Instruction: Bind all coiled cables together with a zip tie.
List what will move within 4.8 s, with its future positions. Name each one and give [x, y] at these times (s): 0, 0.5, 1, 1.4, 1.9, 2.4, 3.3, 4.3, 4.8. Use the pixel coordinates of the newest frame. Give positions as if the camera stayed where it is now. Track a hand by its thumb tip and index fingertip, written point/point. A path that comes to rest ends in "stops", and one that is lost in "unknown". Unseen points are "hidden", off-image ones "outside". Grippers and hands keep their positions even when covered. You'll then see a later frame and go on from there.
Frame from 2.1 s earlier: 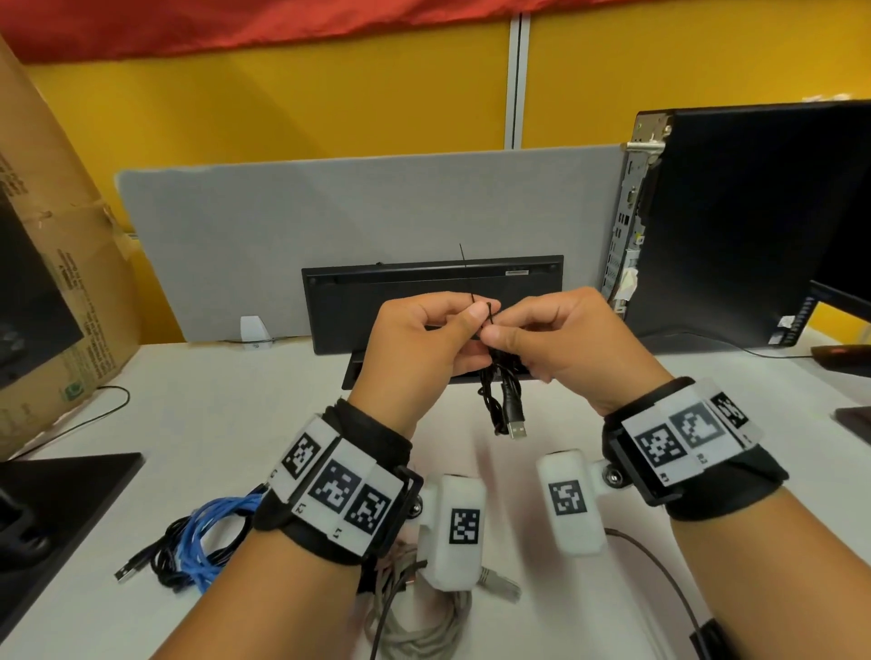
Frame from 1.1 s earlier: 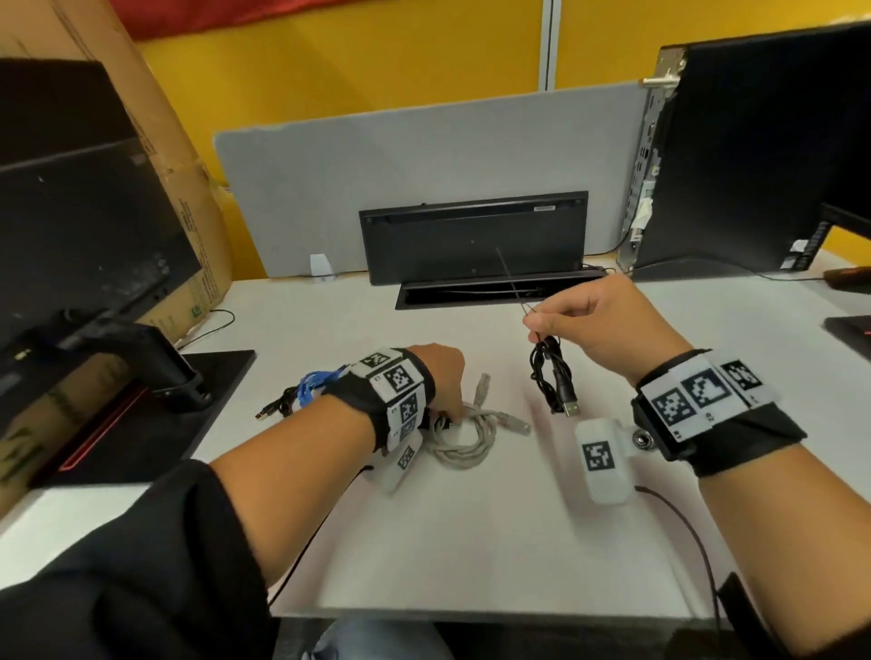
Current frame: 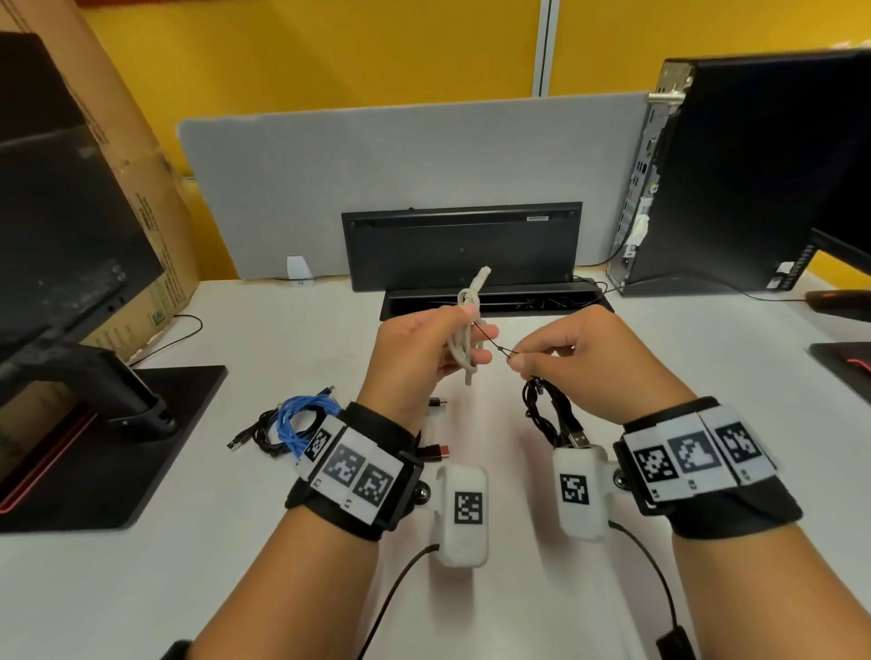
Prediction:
black zip tie: [498, 348] [516, 372] [502, 384] [529, 398] [508, 376] [510, 363] [520, 367] [495, 384] [497, 384]
small black USB cable coil: [551, 412] [574, 430] [534, 426] [534, 434] [496, 439] [522, 445] [534, 451] [540, 457] [543, 463]
grey network cable coil: [467, 327] [482, 331] [484, 351] [499, 422] [484, 421] [491, 420] [502, 426] [500, 442] [500, 445]
white cable coil: hidden hidden [362, 414] [362, 414] [362, 414] hidden hidden [484, 377] [486, 391]
left hand: [463, 312]/[487, 319] [477, 341]/[491, 319] [475, 341]/[497, 341] [473, 329]/[481, 313] [504, 334]/[508, 305] [470, 327]/[473, 322] [406, 416]/[391, 416] [472, 362]/[489, 367] [474, 399]/[491, 372]
right hand: [512, 353]/[507, 364] [527, 376]/[522, 385] [525, 372]/[524, 380] [538, 349]/[537, 351] [505, 378]/[502, 377] [504, 373]/[500, 374] [518, 379]/[511, 380] [493, 394]/[486, 402] [493, 395]/[482, 400]

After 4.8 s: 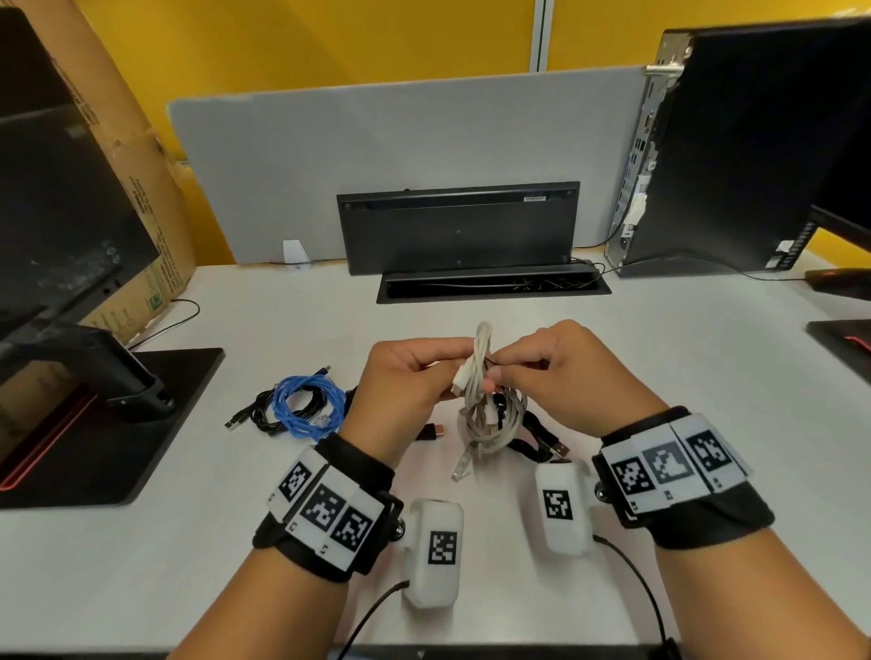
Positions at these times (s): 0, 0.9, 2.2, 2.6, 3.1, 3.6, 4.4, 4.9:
black zip tie: [490, 359] [496, 361] [524, 379] [494, 379] [499, 360] [516, 344] [499, 348] hidden
grey network cable coil: [493, 419] [489, 422] [497, 410] [496, 410] [500, 413] [509, 398] [501, 404] [491, 416]
white cable coil: [478, 365] [472, 372] [488, 401] [483, 407] [487, 414] [495, 391] [488, 398] [478, 413]
black cable coil with red plugs: [425, 430] [425, 430] [425, 430] [425, 430] [425, 430] [397, 415] [460, 331] [486, 340]
left hand: [466, 374]/[484, 347] [461, 365]/[469, 361] [480, 341]/[485, 350] [481, 335]/[487, 346] [496, 343]/[503, 348] [409, 427]/[386, 406] [443, 294]/[469, 315] [478, 348]/[488, 325]
right hand: [486, 370]/[474, 375] [495, 369]/[487, 371] [516, 352]/[509, 351] [517, 353]/[508, 356] [503, 368]/[495, 369] [516, 354]/[511, 359] [502, 359]/[493, 368] [491, 371]/[477, 382]

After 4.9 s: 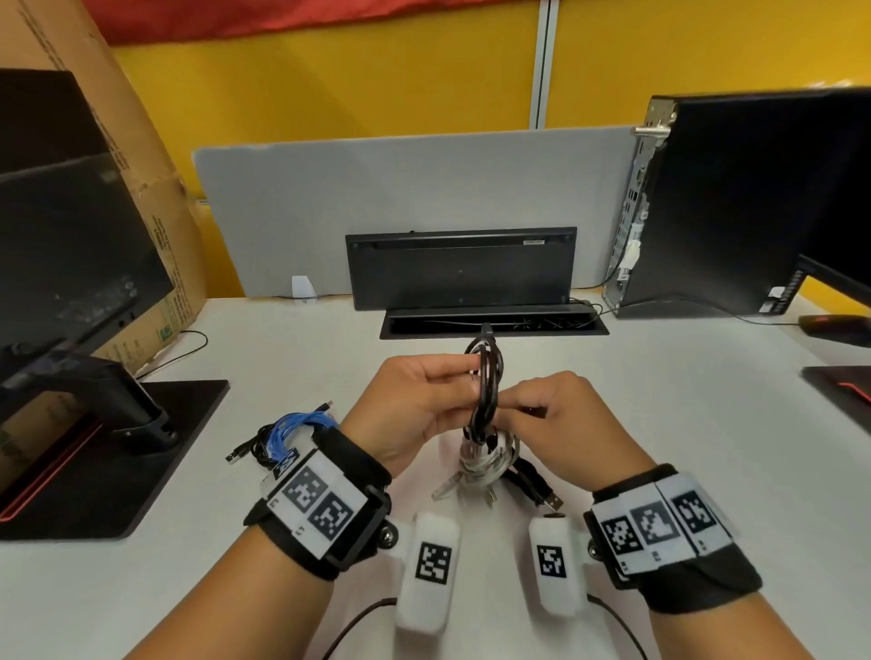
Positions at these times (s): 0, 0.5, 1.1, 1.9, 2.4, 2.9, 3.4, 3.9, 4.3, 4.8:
black zip tie: hidden hidden [521, 411] [529, 400] [513, 386] [498, 372] [497, 367] [494, 370] [486, 365] [493, 363]
small black USB cable coil: [528, 482] [526, 482] [532, 458] [544, 452] [533, 471] [532, 462] [532, 465] [521, 455] [523, 449] [529, 448]
grey network cable coil: [489, 457] [489, 456] [496, 441] [504, 448] [493, 462] [493, 445] [490, 456] [489, 432] stops
white cable coil: [475, 455] [476, 456] [487, 433] [493, 437] [482, 461] [482, 444] [481, 456] [480, 427] stops
black cable coil with red plugs: [483, 385] [486, 412] [474, 424] [482, 440] [477, 444] [480, 435] [491, 410] [471, 417] [463, 420] [473, 419]
blue network cable coil: [298, 434] [298, 434] [298, 434] [298, 434] [298, 434] [298, 434] [298, 434] [298, 434] [331, 416] [369, 396]
left hand: [476, 389]/[487, 367] [473, 383]/[487, 374] [461, 375]/[480, 367] [472, 370]/[492, 383] [495, 366]/[517, 378] [507, 371]/[514, 351] [507, 417]/[492, 429] [467, 421]/[435, 415] [352, 468]/[339, 443] [331, 447]/[333, 451]
right hand: [489, 413]/[475, 423] [491, 409]/[477, 413] [512, 378]/[505, 381] [526, 371]/[514, 373] [495, 401]/[487, 412] [496, 381]/[484, 393] [497, 379]/[491, 400] [492, 379]/[486, 392] [486, 376]/[479, 387] [491, 373]/[486, 382]

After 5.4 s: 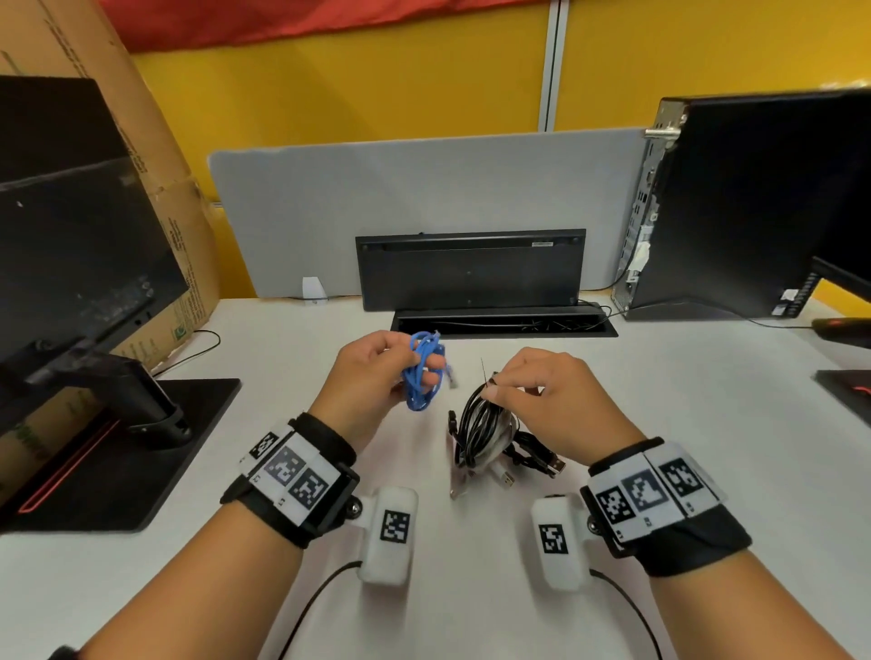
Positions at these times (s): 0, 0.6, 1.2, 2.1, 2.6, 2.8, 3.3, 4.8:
black zip tie: [486, 377] hidden hidden [509, 388] [506, 377] [510, 368] [502, 358] [481, 367]
small black USB cable coil: [535, 453] [529, 460] [523, 458] [516, 425] [536, 435] [535, 421] [527, 418] [518, 438]
grey network cable coil: [495, 440] [486, 451] [483, 450] [479, 417] [495, 436] [499, 430] [519, 444] [503, 447]
white cable coil: [486, 435] [475, 452] [474, 452] [472, 410] [487, 424] [491, 417] [508, 437] hidden
black cable coil with red plugs: [475, 425] [464, 441] [459, 447] [461, 428] [471, 438] [476, 434] [494, 448] [477, 452]
blue network cable coil: [423, 369] [474, 385] [465, 400] [443, 412] [469, 393] [470, 395] [461, 437] [448, 430]
thin black cable coil: [274, 442] [274, 442] [274, 442] [274, 442] [274, 442] [274, 442] [274, 442] [344, 433]
left hand: [408, 356]/[424, 349] [441, 385]/[476, 365] [455, 383]/[464, 385] [421, 350]/[428, 361] [453, 360]/[458, 371] [449, 363]/[462, 373] [448, 376]/[465, 384] [369, 436]/[341, 420]
right hand: [487, 386]/[481, 400] [485, 389]/[488, 412] [474, 385]/[471, 404] [507, 361]/[497, 368] [493, 351]/[480, 354] [501, 340]/[488, 345] [495, 339]/[477, 346] [481, 373]/[471, 381]

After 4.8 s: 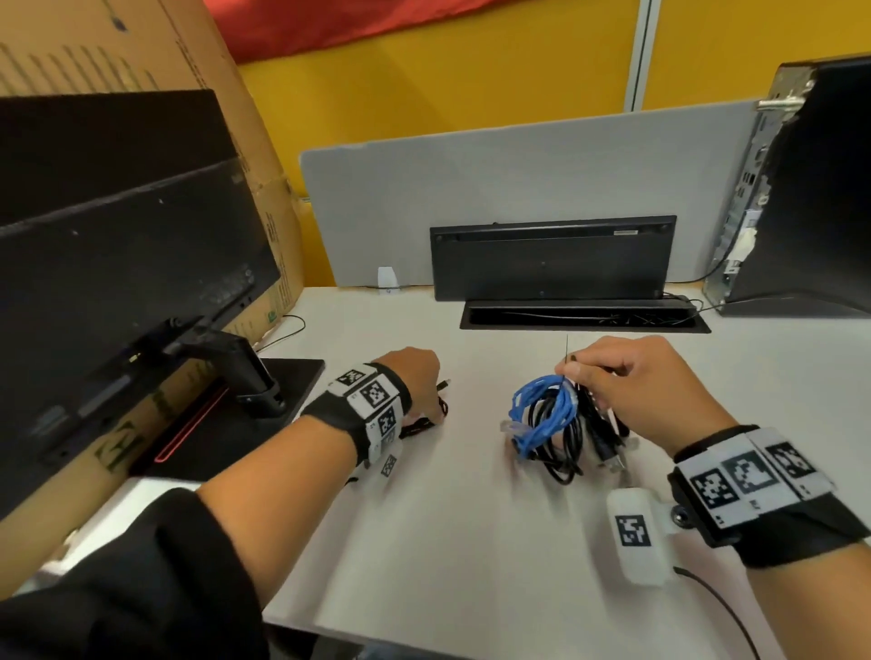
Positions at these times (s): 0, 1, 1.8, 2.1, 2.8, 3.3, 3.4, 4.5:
black zip tie: [566, 357] [559, 368] [584, 354] [594, 348] [585, 336] [587, 352] [587, 353] [581, 370]
small black USB cable coil: [604, 430] [605, 447] [599, 425] [603, 408] [605, 408] [616, 423] [616, 424] [611, 429]
black cable coil with red plugs: [559, 441] [559, 450] [547, 437] [562, 430] [566, 430] [583, 452] [584, 453] [583, 460]
blue network cable coil: [542, 414] [542, 434] [537, 419] [538, 414] [535, 417] [553, 440] [552, 441] [551, 449]
thin black cable coil: [425, 414] [559, 355] [575, 351] [567, 359] [576, 369] [569, 390] [569, 390] [550, 404]
left hand: [445, 419]/[420, 402] [548, 345]/[561, 357] [537, 337]/[544, 351] [531, 328]/[545, 341] [560, 338]/[566, 350] [567, 362]/[573, 365] [568, 363]/[575, 367] [575, 373]/[575, 381]
right hand: [565, 362]/[555, 370] [554, 375]/[554, 394] [563, 363]/[568, 386] [588, 350]/[587, 371] [579, 336]/[569, 331] [588, 359]/[589, 351] [591, 361]/[591, 353] [593, 371]/[581, 360]

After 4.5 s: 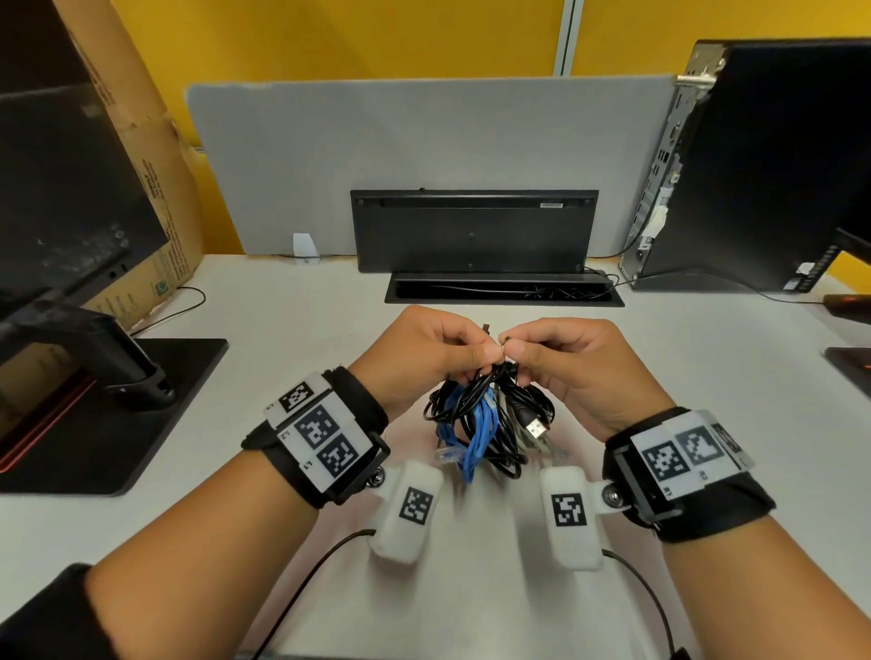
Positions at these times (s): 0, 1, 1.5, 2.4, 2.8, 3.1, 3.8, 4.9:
black zip tie: [502, 348] [502, 351] [506, 349] [500, 315] [507, 316] [506, 307] [508, 320] [508, 308]
small black USB cable coil: [531, 410] [537, 420] [537, 418] [529, 387] [531, 368] [531, 363] [534, 375] [542, 367]
grey network cable coil: [512, 425] [517, 434] [525, 444] [523, 413] hidden hidden hidden hidden
black cable coil with red plugs: [502, 442] [503, 455] [505, 452] [490, 414] [500, 405] [504, 396] [503, 406] [500, 395]
blue network cable coil: [471, 433] [475, 442] [475, 439] [469, 400] [478, 389] [479, 387] [477, 397] [477, 384]
thin black cable coil: [460, 396] [467, 403] [473, 398] [482, 362] [486, 354] [491, 350] [492, 362] [490, 352]
left hand: [496, 351]/[497, 359] [494, 361]/[502, 361] [499, 354]/[505, 344] [497, 323]/[504, 329] [501, 326]/[503, 330] [501, 324]/[500, 333] [500, 334]/[499, 340] [506, 334]/[506, 334]
right hand: [514, 350]/[502, 339] [508, 362]/[504, 352] [503, 368]/[502, 357] [506, 322]/[511, 343] [515, 302]/[521, 310] [527, 281]/[533, 286] [521, 309]/[522, 329] [518, 283]/[535, 296]

